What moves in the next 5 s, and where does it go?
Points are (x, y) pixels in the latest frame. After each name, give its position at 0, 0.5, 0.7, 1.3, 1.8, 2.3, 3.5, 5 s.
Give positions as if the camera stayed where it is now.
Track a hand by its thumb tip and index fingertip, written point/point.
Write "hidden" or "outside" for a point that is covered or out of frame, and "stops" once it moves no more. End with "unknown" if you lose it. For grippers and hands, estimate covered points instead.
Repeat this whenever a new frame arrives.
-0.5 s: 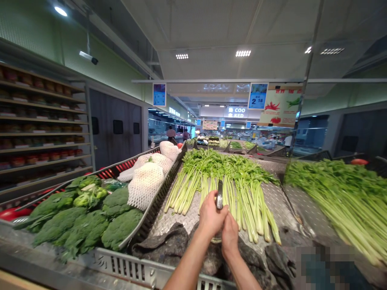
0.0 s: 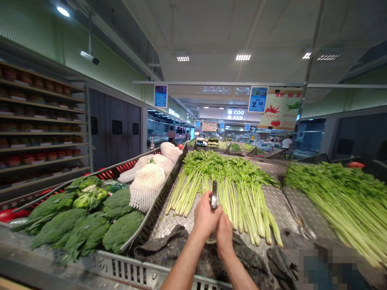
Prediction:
clear spray bottle with black nozzle: (213, 212) (201, 212) (195, 214) (187, 207) (184, 205) (185, 200) (206, 197) (235, 207)
left hand: (219, 205)/(214, 194) (207, 204)/(200, 190) (201, 206)/(195, 194) (193, 199)/(188, 188) (191, 196)/(185, 185) (191, 192)/(187, 183) (212, 188)/(208, 181) (241, 201)/(231, 188)
right hand: (220, 210)/(212, 207) (208, 209)/(200, 208) (202, 212)/(195, 210) (193, 203)/(186, 203) (192, 200)/(185, 198) (192, 195)/(186, 195) (208, 207)/(213, 191) (234, 222)/(236, 202)

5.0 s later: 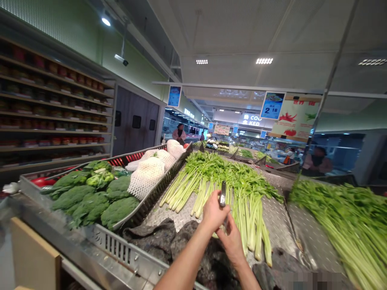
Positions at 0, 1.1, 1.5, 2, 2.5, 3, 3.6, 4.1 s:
clear spray bottle with black nozzle: (221, 211) (242, 223) (252, 223) (260, 230) (266, 238) (272, 241) (268, 240) (254, 232)
left hand: (227, 206)/(221, 192) (248, 215)/(241, 203) (260, 216)/(251, 200) (269, 224)/(260, 207) (274, 231)/(267, 218) (283, 235)/(273, 217) (278, 235)/(270, 215) (261, 226)/(255, 209)
right hand: (217, 225)/(224, 207) (235, 237)/(243, 216) (244, 236)/(252, 217) (252, 242)/(261, 223) (257, 249)/(269, 230) (261, 252)/(276, 233) (257, 253)/(270, 233) (245, 246)/(257, 228)

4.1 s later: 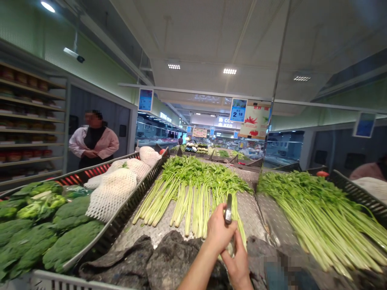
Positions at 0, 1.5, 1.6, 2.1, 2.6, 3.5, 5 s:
clear spray bottle with black nozzle: (228, 230) (200, 220) (202, 226) (206, 246) (215, 247) (199, 237) (157, 229)
left hand: (233, 222)/(228, 207) (191, 229)/(195, 225) (191, 234)/(194, 229) (192, 246)/(194, 246) (212, 272)/(211, 248) (194, 267)/(192, 236) (154, 257)/(153, 229)
right hand: (221, 245)/(231, 225) (200, 225)/(206, 209) (201, 221)/(207, 208) (204, 225)/(209, 223) (212, 227)/(215, 221) (198, 216)/(200, 214) (155, 213)/(157, 210)

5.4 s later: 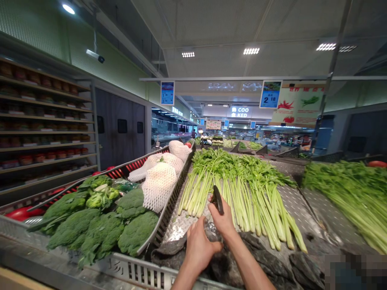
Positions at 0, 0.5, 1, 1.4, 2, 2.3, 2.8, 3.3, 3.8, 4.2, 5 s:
clear spray bottle with black nozzle: (215, 219) (226, 218) (234, 224) (248, 229) (285, 241) (315, 251) (327, 253) (313, 248) (294, 240) (274, 237) (251, 232)
right hand: (211, 204)/(210, 199) (222, 203)/(221, 198) (229, 206)/(229, 202) (242, 208)/(242, 206) (278, 217)/(272, 214) (307, 226)/(299, 220) (318, 226)/(311, 222) (306, 222)/(302, 221) (288, 215)/(285, 216) (269, 214)/(266, 213) (247, 211)/(244, 210)

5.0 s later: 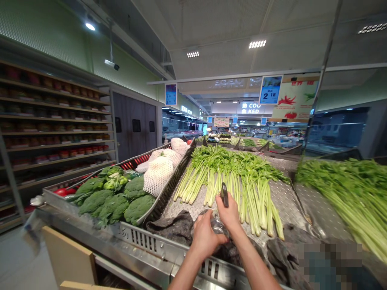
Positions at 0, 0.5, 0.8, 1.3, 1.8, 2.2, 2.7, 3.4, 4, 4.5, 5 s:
clear spray bottle with black nozzle: (221, 213) (212, 208) (206, 206) (210, 203) (221, 202) (235, 205) (253, 207) (270, 216) (266, 213) (249, 206) (233, 202)
left hand: (225, 241)/(211, 211) (216, 234)/(203, 206) (210, 230)/(198, 205) (213, 225)/(201, 200) unknown
right hand: (218, 195)/(218, 196) (208, 191)/(209, 191) (203, 188)/(203, 190) (206, 185)/(207, 185) (217, 188)/(218, 184) (231, 189)/(232, 188) (249, 190)/(250, 191) (266, 198)/(268, 198) (262, 196)/(264, 196) (245, 189)/(247, 189) (229, 187)/(230, 185)

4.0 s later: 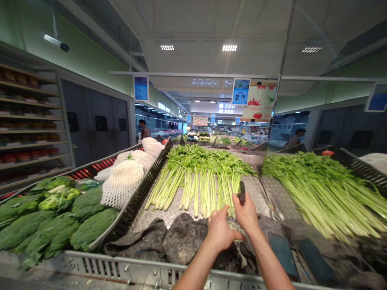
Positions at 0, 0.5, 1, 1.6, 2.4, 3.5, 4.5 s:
clear spray bottle with black nozzle: (238, 211) (222, 206) (207, 205) (188, 207) (176, 207) (205, 206) (236, 208)
left hand: (243, 240)/(227, 206) (227, 233)/(213, 202) unknown
right hand: (234, 195)/(236, 194) (218, 190)/(220, 189) (202, 190)/(204, 187) (183, 192)/(186, 188) (170, 192)/(173, 188) (201, 189)/(204, 186) (233, 192)/(235, 191)

